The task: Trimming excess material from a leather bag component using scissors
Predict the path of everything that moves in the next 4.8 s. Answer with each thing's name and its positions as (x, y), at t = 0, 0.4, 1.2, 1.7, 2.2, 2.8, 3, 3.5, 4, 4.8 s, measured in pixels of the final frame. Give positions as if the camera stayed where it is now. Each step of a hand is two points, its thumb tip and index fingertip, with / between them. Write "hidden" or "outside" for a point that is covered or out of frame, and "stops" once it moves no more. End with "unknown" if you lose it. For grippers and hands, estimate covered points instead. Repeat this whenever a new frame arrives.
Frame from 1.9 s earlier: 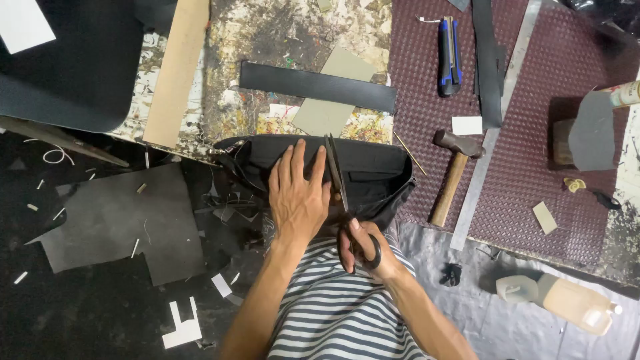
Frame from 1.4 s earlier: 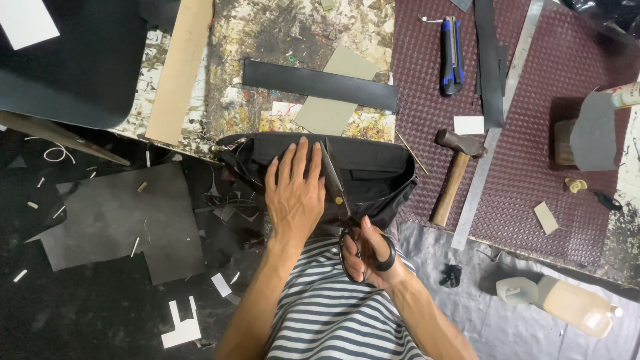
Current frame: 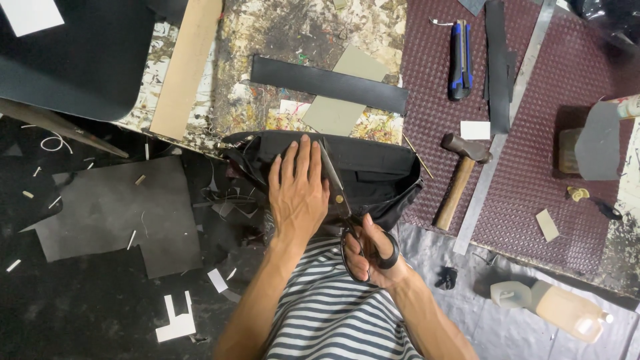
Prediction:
black-handled tailor scissors: (341, 202) (339, 206) (363, 211) (362, 211) (358, 208) (358, 210) (357, 208) (352, 208) stops
black bag component with zipper and grey trim: (330, 180) (334, 180) (361, 184) stops
left hand: (323, 180)/(317, 144) (324, 186)/(326, 147) (348, 180)/(352, 148) (347, 179)/(352, 149) (347, 184)/(348, 152) (345, 183)/(347, 151) (346, 184)/(347, 151) (340, 182)/(344, 151) stops
right hand: (366, 215)/(354, 250) (337, 229)/(330, 252) (378, 231)/(358, 261) (390, 230)/(363, 262) (356, 226)/(349, 265) (378, 229)/(360, 260) (377, 226)/(357, 258) (351, 229)/(348, 266) (371, 227)/(354, 257) (346, 229)/(345, 257)

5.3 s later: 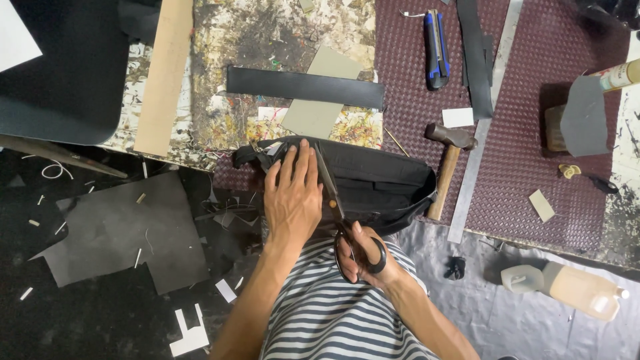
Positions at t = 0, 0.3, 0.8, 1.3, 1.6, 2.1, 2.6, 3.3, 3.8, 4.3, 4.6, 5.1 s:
black-handled tailor scissors: (335, 206) (336, 206) (333, 204) (329, 203) (328, 204) (324, 203) (323, 202) (324, 200) (318, 201) stops
left hand: (319, 186)/(314, 154) (319, 186)/(312, 154) (317, 182)/(312, 155) (308, 180)/(305, 151) (308, 179)/(304, 150) (309, 179)/(304, 149) (307, 183)/(304, 152) (306, 184)/(297, 152) (303, 186)/(296, 152) (304, 187)/(293, 152) stops
right hand: (355, 219)/(344, 253) (362, 217)/(351, 252) (333, 225)/(334, 258) (345, 219)/(337, 252) (351, 216)/(339, 252) (331, 221)/(325, 253) (327, 222)/(328, 254) (353, 210)/(340, 246) (319, 221)/(318, 255) (339, 212)/(330, 248) stops

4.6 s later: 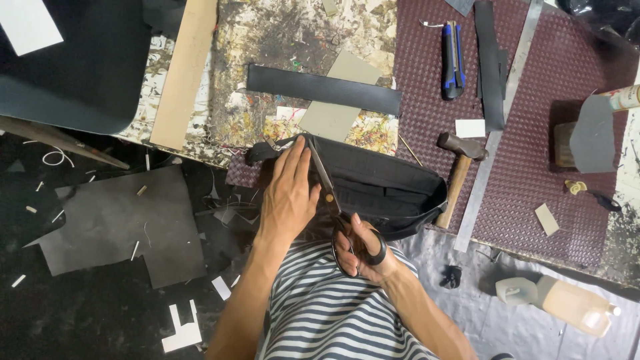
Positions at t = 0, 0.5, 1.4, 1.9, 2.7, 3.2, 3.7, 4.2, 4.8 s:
black-handled tailor scissors: (331, 200) (331, 201) (327, 199) (326, 197) (331, 203) (347, 192) (351, 189) (345, 187) (354, 185)
right hand: (355, 213)/(342, 248) (354, 214)/(342, 249) (330, 221)/(329, 252) (329, 217)/(327, 253) (349, 219)/(340, 251) (365, 207)/(373, 237) (371, 201)/(382, 231) (355, 207)/(368, 234) (374, 197)/(391, 225)

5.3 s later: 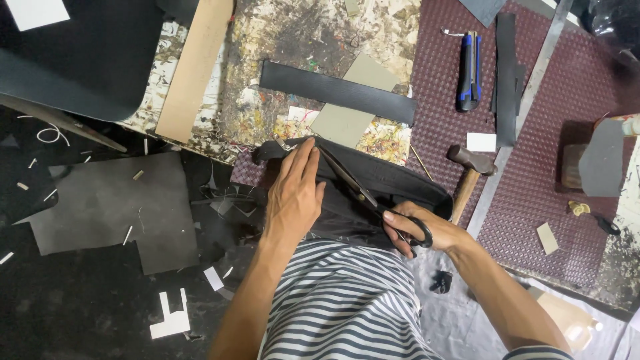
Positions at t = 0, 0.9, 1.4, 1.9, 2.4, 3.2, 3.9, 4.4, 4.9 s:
black-handled tailor scissors: (363, 197) (368, 189) (367, 189) (455, 211) (480, 208) (479, 206) (448, 200) (443, 179) (441, 177)
black bag component with zipper and grey trim: (355, 191) (356, 191) (354, 191) (357, 192) (362, 196) (368, 204) (402, 235) (422, 257) (360, 150)
left hand: (321, 184)/(317, 153) (320, 183)/(317, 152) (320, 180)/(318, 151) (323, 175)/(316, 150) (328, 175)/(320, 154) (432, 213)/(434, 197) (409, 232)/(407, 227) (381, 245)/(377, 221) (326, 156)/(311, 134)
right hand: (379, 215)/(393, 244) (382, 211)/(399, 228) (378, 213)/(397, 230) (446, 235)/(427, 259) (456, 215)/(465, 234) (454, 227)/(465, 220) (441, 211)/(447, 223) (460, 208)/(465, 198) (360, 218)/(376, 191)

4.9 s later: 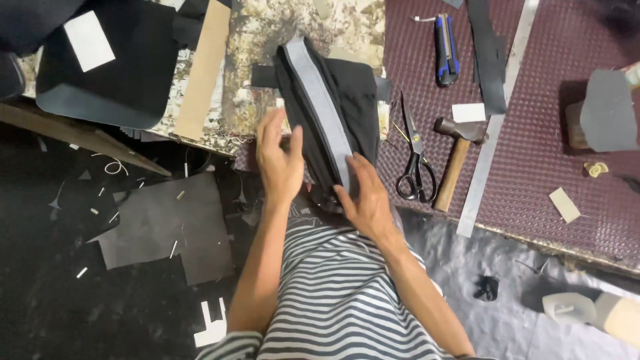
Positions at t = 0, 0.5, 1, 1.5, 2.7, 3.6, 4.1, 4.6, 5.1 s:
black-handled tailor scissors: (416, 144) (416, 144) (416, 144) (416, 144) (416, 144) (416, 146) (396, 204) (375, 194) (376, 198)
black bag component with zipper and grey trim: (327, 120) (334, 131) (339, 144) (341, 138) (344, 134) (343, 137) (333, 133) stops
left hand: (296, 127)/(282, 110) (330, 202)/(338, 194) (336, 207)/(342, 200) (353, 207)/(355, 188) (356, 206)/(354, 198) (369, 155)/(359, 152) (366, 135)/(358, 129) (369, 136)/(372, 132) (370, 141)/(372, 130)
right hand: (338, 185)/(348, 156) (366, 189)/(365, 166) (370, 210)/(370, 188) (366, 212)/(365, 204) (361, 219)/(365, 199) (407, 190)/(420, 182) (390, 233)/(383, 243) (391, 214)/(366, 236) (394, 220)/(370, 242)

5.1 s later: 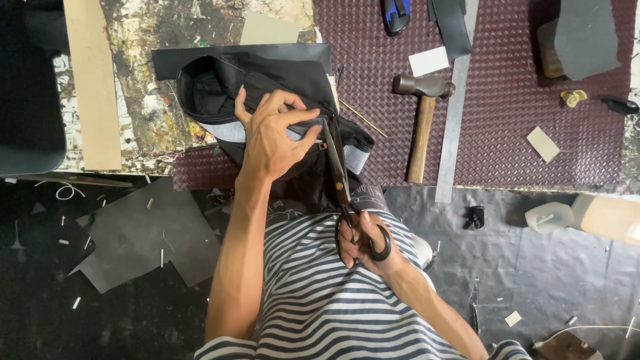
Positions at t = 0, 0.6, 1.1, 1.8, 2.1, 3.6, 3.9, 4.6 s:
right hand: (364, 211)/(344, 238) (368, 211)/(345, 240) (381, 203)/(357, 237) (340, 214)/(340, 237) (381, 201)/(358, 232) (369, 213)/(351, 239) (375, 208)/(356, 238) (350, 212)/(344, 234)

